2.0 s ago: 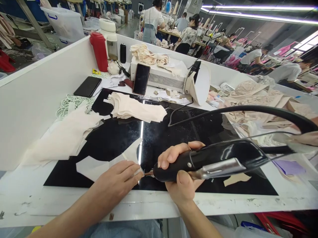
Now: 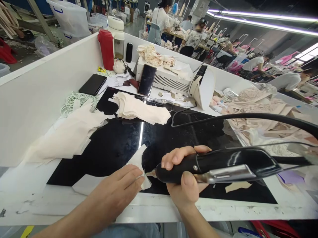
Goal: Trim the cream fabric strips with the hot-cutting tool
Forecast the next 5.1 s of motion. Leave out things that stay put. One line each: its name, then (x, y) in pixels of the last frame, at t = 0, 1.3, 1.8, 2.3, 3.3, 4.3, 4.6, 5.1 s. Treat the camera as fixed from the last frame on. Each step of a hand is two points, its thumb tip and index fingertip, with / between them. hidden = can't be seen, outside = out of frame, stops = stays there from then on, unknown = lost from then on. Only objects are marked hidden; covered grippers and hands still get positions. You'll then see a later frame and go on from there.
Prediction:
black hot-cutting tool: (216, 166) (217, 167) (217, 168) (214, 160) (207, 160) (209, 162) (208, 162) (207, 161)
cream fabric piece: (119, 177) (119, 177) (119, 177) (118, 178) (119, 185) (122, 192) (123, 193) (122, 195)
left hand: (134, 184)/(144, 182) (127, 178)/(141, 174) (127, 178)/(141, 174) (130, 179)/(141, 174) (140, 189)/(142, 177) (130, 173)/(134, 169) (131, 182)/(137, 171) (129, 186)/(139, 172)
right hand: (185, 170)/(197, 150) (183, 169)/(197, 152) (183, 172)/(198, 152) (183, 163)/(195, 145) (174, 162)/(188, 145) (177, 165)/(191, 147) (176, 165)/(191, 147) (176, 162)/(190, 146)

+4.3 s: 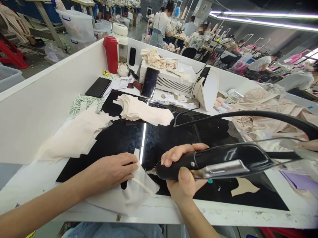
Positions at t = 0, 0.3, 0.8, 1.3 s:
black hot-cutting tool: (213, 163) (212, 163) (210, 161) (201, 157)
left hand: (134, 173)/(138, 170) (135, 183)/(141, 172) (133, 187)/(142, 173) (134, 189)/(143, 173)
right hand: (180, 165)/(194, 147) (180, 165)/(194, 147) (180, 162)/(193, 147) (174, 154)/(188, 143)

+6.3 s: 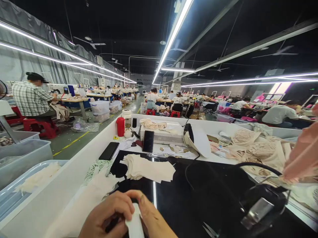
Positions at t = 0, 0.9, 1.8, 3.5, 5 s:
cream fabric piece: (135, 223) (145, 174) (150, 168) stops
cream fabric piece: hidden hidden (88, 201) (115, 232) (118, 236)
left hand: (129, 211)/(125, 218) (138, 161)/(135, 170) (107, 169)/(104, 174) (119, 206)/(115, 219) (143, 230)/(149, 235)
right hand: (141, 194)/(127, 201) (147, 170)/(149, 169) (152, 174)/(155, 177) unknown

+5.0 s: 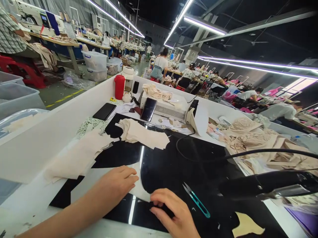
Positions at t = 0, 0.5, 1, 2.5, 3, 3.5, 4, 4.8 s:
black hot-cutting tool: (268, 185) (270, 182) (224, 168) (203, 156) stops
cream fabric piece: (108, 182) (111, 184) (125, 185) (124, 187) (124, 186) (123, 187) stops
left hand: (131, 180)/(136, 184) (138, 185)/(144, 186) (153, 193)/(153, 196) (154, 186)/(155, 187) (151, 187)/(155, 186) (150, 186)/(155, 185) (147, 186)/(154, 185) (145, 188)/(153, 186)
right hand: (152, 209)/(150, 203) (249, 187)/(270, 173) (208, 159)/(227, 151) (183, 158)/(193, 147) (183, 157)/(191, 147) (182, 156)/(190, 147) (184, 156)/(192, 147) (181, 156)/(190, 148)

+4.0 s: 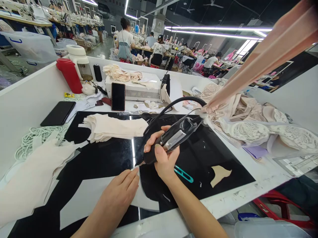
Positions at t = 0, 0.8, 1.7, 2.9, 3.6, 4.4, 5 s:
black hot-cutting tool: (171, 139) (170, 141) (166, 143) (197, 166) (194, 163) (196, 161) (198, 163)
cream fabric piece: (103, 196) (103, 197) (102, 197) (92, 187) (95, 185) stops
left hand: (131, 182)/(140, 176) (130, 184)/(139, 177) (127, 185)/(139, 176) (128, 180)/(134, 173) (137, 186)/(141, 186) stops
right hand: (154, 144)/(163, 130) (153, 144)/(161, 132) (148, 146)/(157, 134) (174, 163)/(181, 146) (166, 166)/(174, 148) (163, 165)/(173, 148) (170, 164)/(176, 147)

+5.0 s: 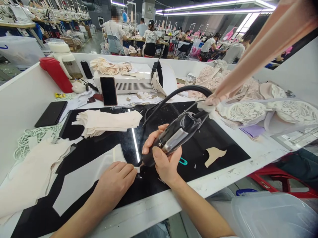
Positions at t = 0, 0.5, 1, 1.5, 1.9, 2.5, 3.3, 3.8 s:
black hot-cutting tool: (170, 139) (167, 140) (173, 142) (175, 144) (171, 147) (156, 141) (162, 142) (157, 148)
left hand: (134, 172)/(136, 172) (134, 172)/(137, 172) (133, 173)/(136, 172) (128, 173)/(131, 172) (126, 173)/(129, 174) (124, 172)/(129, 177) (123, 173)/(128, 178) (126, 173)/(129, 177)
right hand: (151, 146)/(160, 130) (148, 147)/(158, 132) (150, 151)/(161, 134) (151, 154)/(162, 136) (154, 153)/(161, 136) (141, 146)/(149, 131) (147, 144)/(154, 133) (141, 152)/(149, 137)

